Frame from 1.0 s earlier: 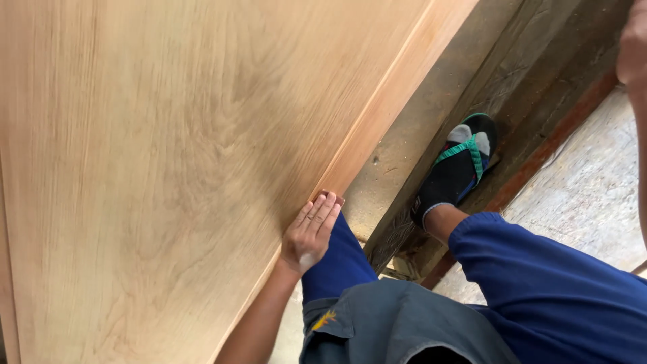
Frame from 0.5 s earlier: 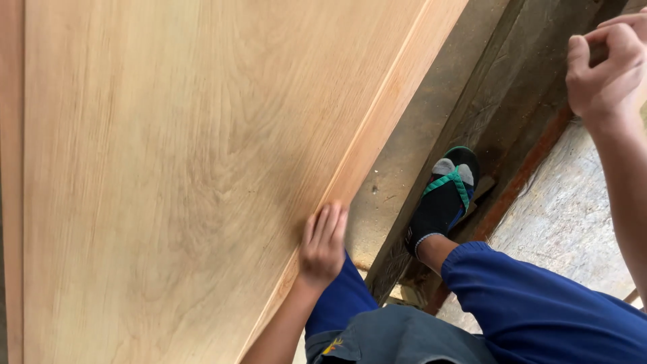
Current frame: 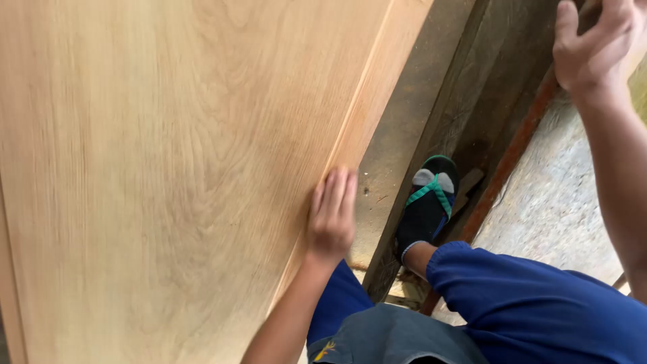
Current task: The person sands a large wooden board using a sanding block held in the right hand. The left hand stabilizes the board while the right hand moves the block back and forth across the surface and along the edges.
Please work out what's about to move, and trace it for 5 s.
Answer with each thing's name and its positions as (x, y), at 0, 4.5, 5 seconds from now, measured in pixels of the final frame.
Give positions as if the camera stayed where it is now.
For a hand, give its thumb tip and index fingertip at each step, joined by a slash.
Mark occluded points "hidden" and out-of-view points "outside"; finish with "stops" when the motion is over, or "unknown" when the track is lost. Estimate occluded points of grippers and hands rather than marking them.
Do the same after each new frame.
reddish-brown sanding block: (340, 184) (414, 37) (424, 18)
left hand: (343, 200)/(353, 174) (412, 67)/(418, 36) (417, 53)/(428, 17)

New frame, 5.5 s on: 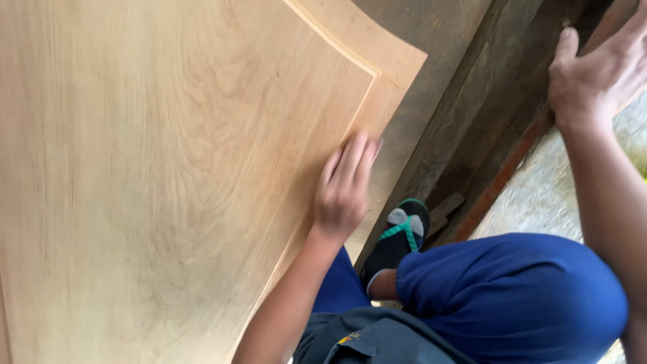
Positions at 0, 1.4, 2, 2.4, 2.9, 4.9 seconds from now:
reddish-brown sanding block: (365, 152) (367, 158) (414, 100) (413, 103) (403, 103) (320, 234)
left hand: (362, 170)/(372, 143) (368, 170)/(376, 151) (403, 126)/(413, 101) (405, 124)/(416, 105) (395, 122)/(403, 108) (320, 244)/(325, 224)

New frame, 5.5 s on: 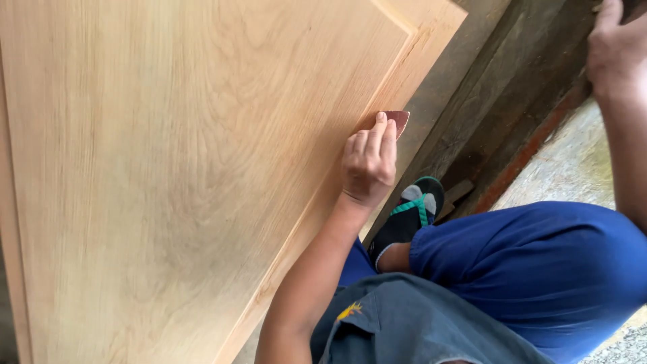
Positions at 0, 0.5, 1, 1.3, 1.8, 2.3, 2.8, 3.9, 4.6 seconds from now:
reddish-brown sanding block: (390, 125) (390, 121) (399, 102) (367, 147) (381, 140) (396, 113) (425, 86) (385, 151) (455, 37)
left hand: (382, 140)/(384, 128) (384, 134)/(388, 119) (390, 116)/(394, 100) (365, 157)/(373, 138) (378, 146)/(387, 129) (390, 129)/(397, 110) (415, 98)/(421, 79) (381, 153)/(391, 136) (438, 57)/(451, 34)

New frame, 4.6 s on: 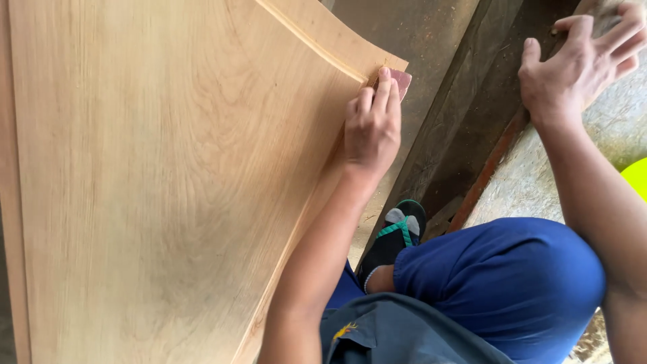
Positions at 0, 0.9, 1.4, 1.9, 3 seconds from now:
reddish-brown sanding block: (394, 86) (387, 91) (365, 142) (346, 161) (393, 96)
left hand: (382, 102)/(390, 84) (375, 112)/(380, 92) (354, 154)/(363, 132) (341, 170)/(348, 148) (384, 111)/(391, 92)

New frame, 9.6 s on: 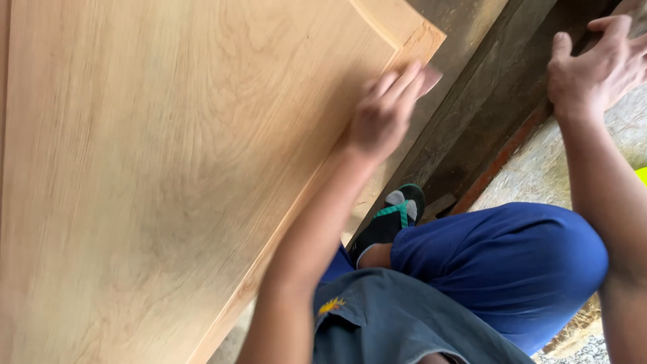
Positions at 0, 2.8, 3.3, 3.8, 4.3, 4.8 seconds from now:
reddish-brown sanding block: (422, 82) (302, 184) (306, 208) (300, 218) (319, 198) (314, 213)
left hand: (398, 98)/(413, 78) (315, 184)/(297, 176) (306, 211)/(307, 196) (302, 224)/(302, 211) (299, 221)/(275, 195) (175, 163)/(140, 160)

